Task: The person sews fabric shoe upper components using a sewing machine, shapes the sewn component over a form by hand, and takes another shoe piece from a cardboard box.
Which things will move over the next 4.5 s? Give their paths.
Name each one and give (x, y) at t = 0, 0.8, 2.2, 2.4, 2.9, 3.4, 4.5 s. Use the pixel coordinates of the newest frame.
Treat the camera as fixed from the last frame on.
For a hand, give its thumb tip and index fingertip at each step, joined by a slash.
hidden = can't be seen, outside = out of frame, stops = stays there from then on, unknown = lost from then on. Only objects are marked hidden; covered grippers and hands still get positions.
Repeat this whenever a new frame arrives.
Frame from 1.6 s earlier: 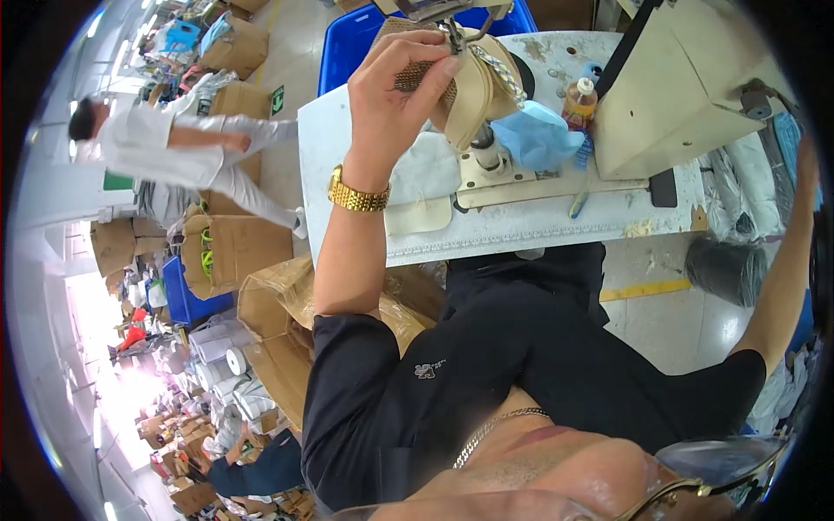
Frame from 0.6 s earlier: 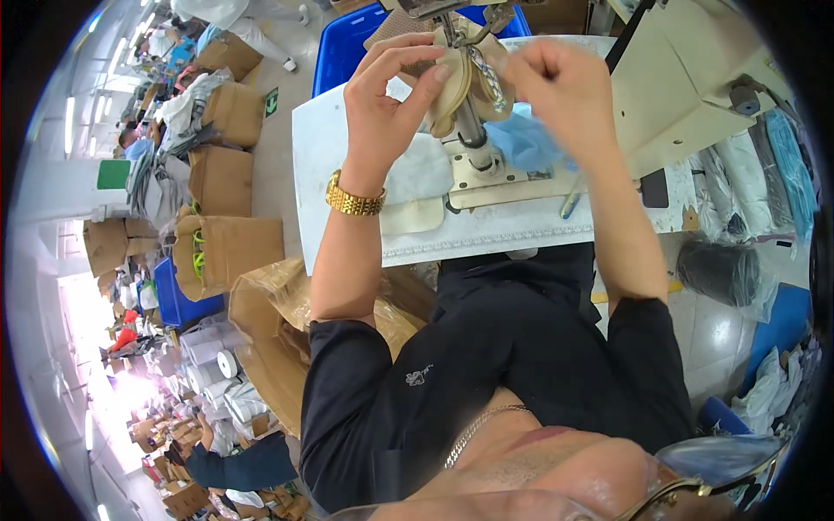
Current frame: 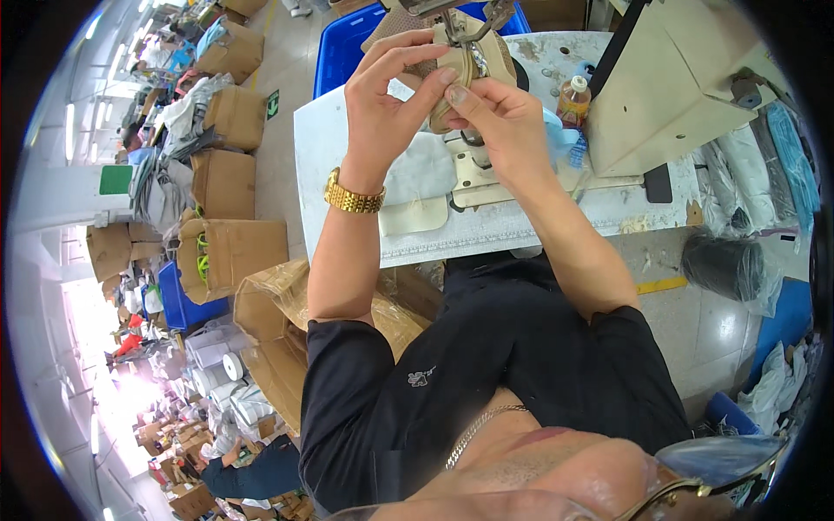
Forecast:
tan mesh pouch with cream zipper trim: (451, 65) (451, 66) (437, 90) (436, 93) (398, 79) (390, 103) (389, 94)
left hand: (448, 76)/(440, 52) (446, 57)/(438, 39) (443, 47)/(428, 43) (444, 45)/(428, 45) (446, 56)/(438, 43) (447, 75)/(449, 51) (450, 90)/(448, 50)
right hand: (455, 87)/(446, 101) (454, 76)/(449, 91) (458, 60)/(460, 74) (463, 60)/(463, 73) (452, 92)/(455, 88) (455, 107)/(454, 75) (465, 93)/(457, 66)

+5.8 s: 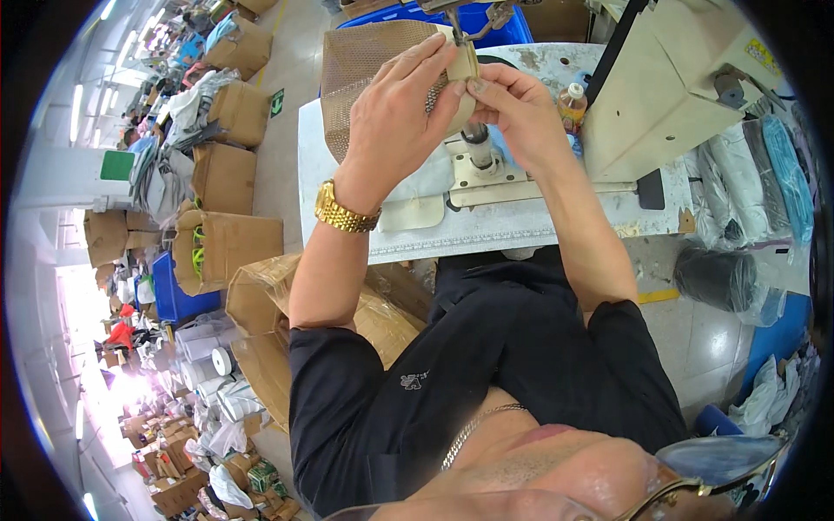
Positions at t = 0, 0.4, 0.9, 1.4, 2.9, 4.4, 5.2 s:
tan mesh pouch with cream zipper trim: (391, 78) (394, 75) (403, 76) (417, 86) (416, 112) (445, 121) (472, 131)
left hand: (457, 87)/(452, 47) (448, 70)/(444, 37) (449, 80)/(445, 51) (445, 63)/(441, 38) (441, 53)/(445, 32) (441, 42)/(446, 26) (500, 93)/(436, 31)
right hand: (475, 84)/(460, 75) (470, 74)/(456, 66) (474, 70)/(458, 68) (474, 70)/(457, 67) (452, 75)/(444, 93) (463, 69)/(462, 75) (478, 60)/(471, 66)

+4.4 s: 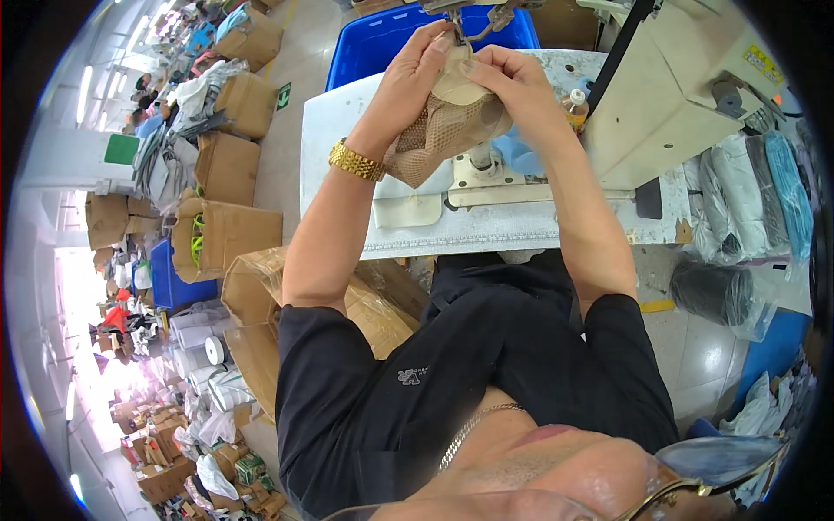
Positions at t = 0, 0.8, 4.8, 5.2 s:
tan mesh pouch with cream zipper trim: (446, 120) (472, 130) (474, 201) (470, 206)
left hand: (445, 43)/(452, 27) (500, 94)/(441, 32) (476, 156)/(482, 129) (466, 134)/(468, 136)
right hand: (466, 69)/(465, 76) (481, 62)/(474, 67) unknown

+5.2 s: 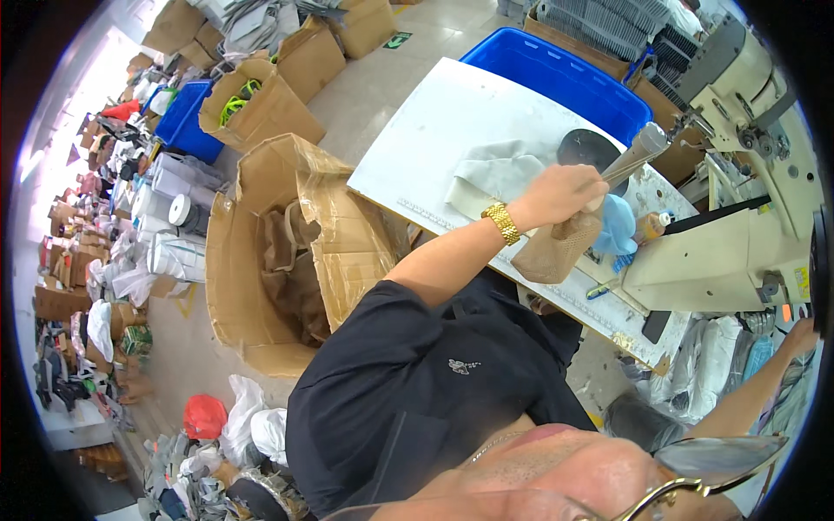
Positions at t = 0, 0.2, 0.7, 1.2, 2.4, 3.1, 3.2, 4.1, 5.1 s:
tan mesh pouch with cream zipper trim: (560, 240) (567, 237) (574, 236) (569, 232) (563, 179) (539, 264) (532, 273) (557, 300) (566, 320)
left hand: (602, 187)/(595, 189) (604, 181)/(598, 185) (611, 181)/(606, 181) (621, 192)/(616, 187) (586, 161)/(588, 149) (532, 275)/(521, 263) (536, 273)/(541, 266) (537, 269)/(548, 283) (524, 260)/(540, 269)

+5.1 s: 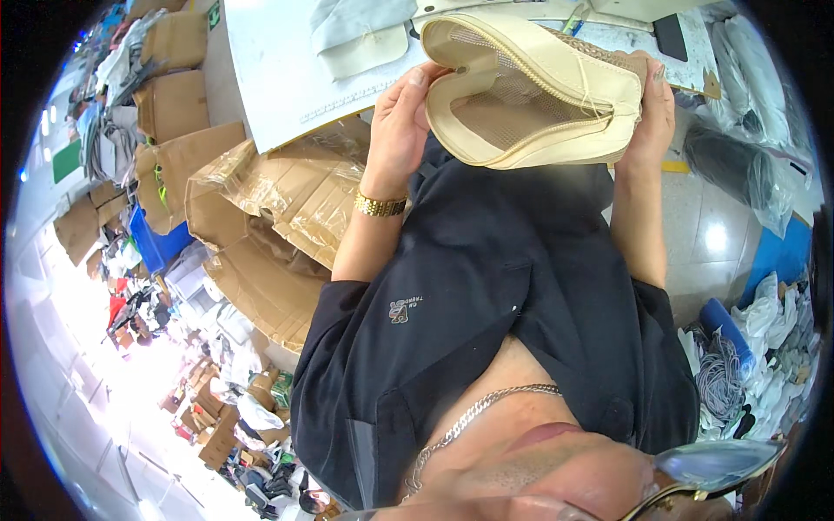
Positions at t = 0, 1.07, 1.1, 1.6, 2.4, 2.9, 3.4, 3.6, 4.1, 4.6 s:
tan mesh pouch with cream zipper trim: (534, 94) (590, 118) (578, 104) outside hidden hidden hidden hidden hidden hidden
tan mesh pouch with cream zipper trim: hidden hidden hidden hidden hidden hidden (292, 210) (293, 227) (274, 218) (274, 251)
left hand: (416, 71)/(452, 61) (549, 213)/(529, 61) (546, 205)/(524, 61) outside (226, 237)/(224, 235) (326, 244)/(328, 248) (309, 223)/(300, 226) (310, 228)/(305, 229) (305, 230)/(302, 237) (271, 276)/(270, 276)
right hand: (652, 70)/(620, 50) (588, 70)/(561, 60) (575, 69)/(549, 60) (497, 57)/(499, 47) (512, 35)/(515, 29) (565, 35)/(563, 30) (654, 106)/(653, 103) (640, 133)/(641, 130) (646, 96)/(648, 93) (630, 38)/(645, 33)

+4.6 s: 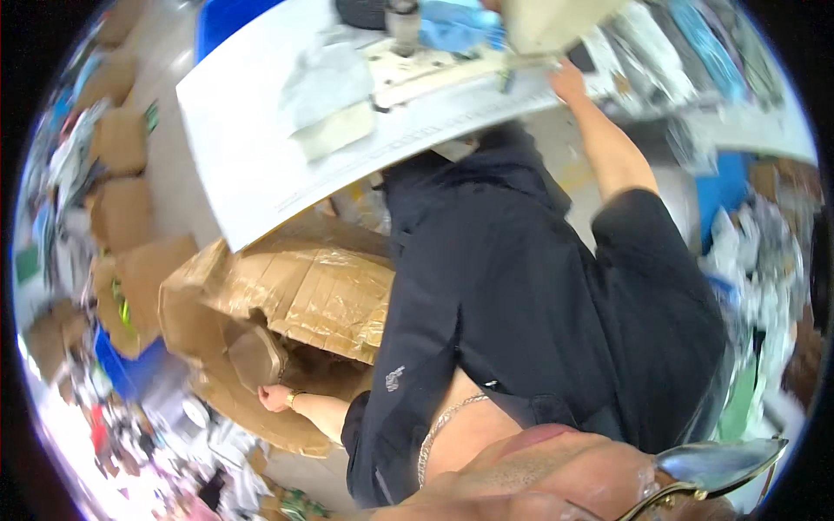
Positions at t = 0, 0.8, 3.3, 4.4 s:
tan mesh pouch with cream zipper trim: (255, 357) (192, 201) (366, 115) (421, 127)
left hand: (258, 383)/(257, 383) (176, 287)/(150, 290) (341, 153)/(333, 147) (393, 128)/(384, 127)
right hand: (551, 75)/(562, 66) (561, 78)/(566, 71) (772, 133)/(768, 128) (466, 117)/(456, 132)

